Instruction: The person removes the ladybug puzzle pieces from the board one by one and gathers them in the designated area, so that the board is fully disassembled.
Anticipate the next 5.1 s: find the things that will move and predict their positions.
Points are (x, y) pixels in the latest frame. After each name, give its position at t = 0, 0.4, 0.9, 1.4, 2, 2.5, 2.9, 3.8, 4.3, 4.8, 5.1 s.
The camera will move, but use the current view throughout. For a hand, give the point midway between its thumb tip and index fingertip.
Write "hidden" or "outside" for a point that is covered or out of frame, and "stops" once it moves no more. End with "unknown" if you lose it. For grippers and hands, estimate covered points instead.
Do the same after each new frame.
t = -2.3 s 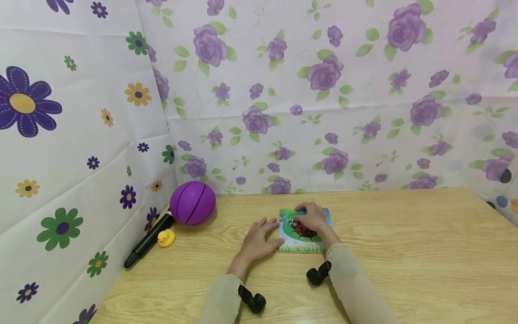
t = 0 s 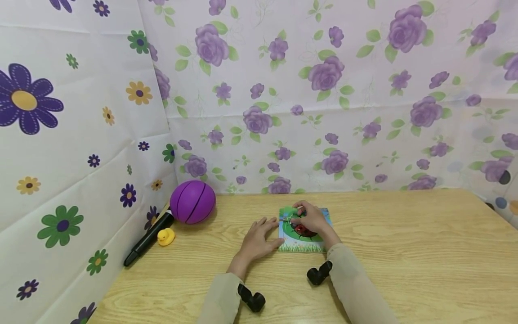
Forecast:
green corner puzzle piece: (290, 214) (290, 214) (291, 214) (292, 213) (316, 202) (350, 204) (354, 210) (354, 214) stops
right hand: (288, 212) (288, 212) (290, 210) (292, 205) (316, 196) (349, 198) (352, 202) (353, 199) (319, 203) (304, 213) (305, 214)

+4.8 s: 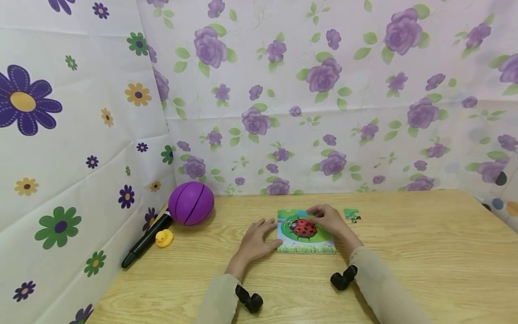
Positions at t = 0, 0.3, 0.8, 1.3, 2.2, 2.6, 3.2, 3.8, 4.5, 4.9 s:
blue and red edge puzzle piece: (302, 215) (302, 215) (302, 215) (302, 215) (302, 214) (303, 214) (303, 215) (303, 215) (308, 205) (320, 199)
right hand: (303, 214) (303, 215) (303, 216) (303, 217) (303, 215) (304, 212) (301, 214) (301, 215) (308, 205) (321, 193)

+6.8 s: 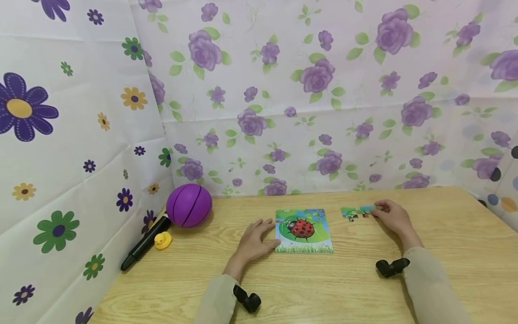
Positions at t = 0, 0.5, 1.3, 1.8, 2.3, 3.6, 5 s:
blue corner puzzle piece: (317, 215) (317, 215) (317, 215) (317, 215) (316, 216) (317, 209) (389, 204)
right hand: (367, 205) (354, 195) (312, 214) (310, 216) (310, 217) (314, 207) (385, 198)

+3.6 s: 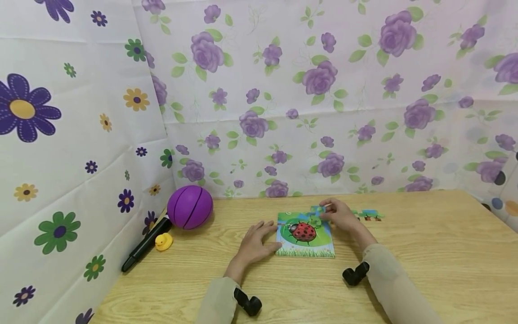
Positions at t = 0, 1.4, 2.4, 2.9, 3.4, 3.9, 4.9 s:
blue corner puzzle piece: (319, 212) (392, 207) (391, 215) stops
right hand: (315, 209) (387, 201) (389, 208) (390, 205) (355, 195) (300, 215) (289, 230)

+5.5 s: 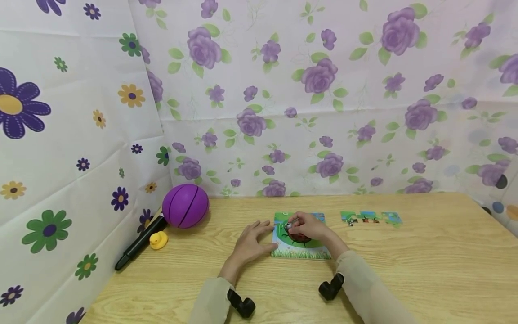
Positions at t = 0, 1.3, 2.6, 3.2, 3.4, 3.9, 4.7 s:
green leaf edge puzzle piece: (282, 230) (306, 211) (352, 228) (352, 231) stops
right hand: (284, 225) (308, 206) (352, 221) (353, 229) (354, 230) (354, 230) (329, 218)

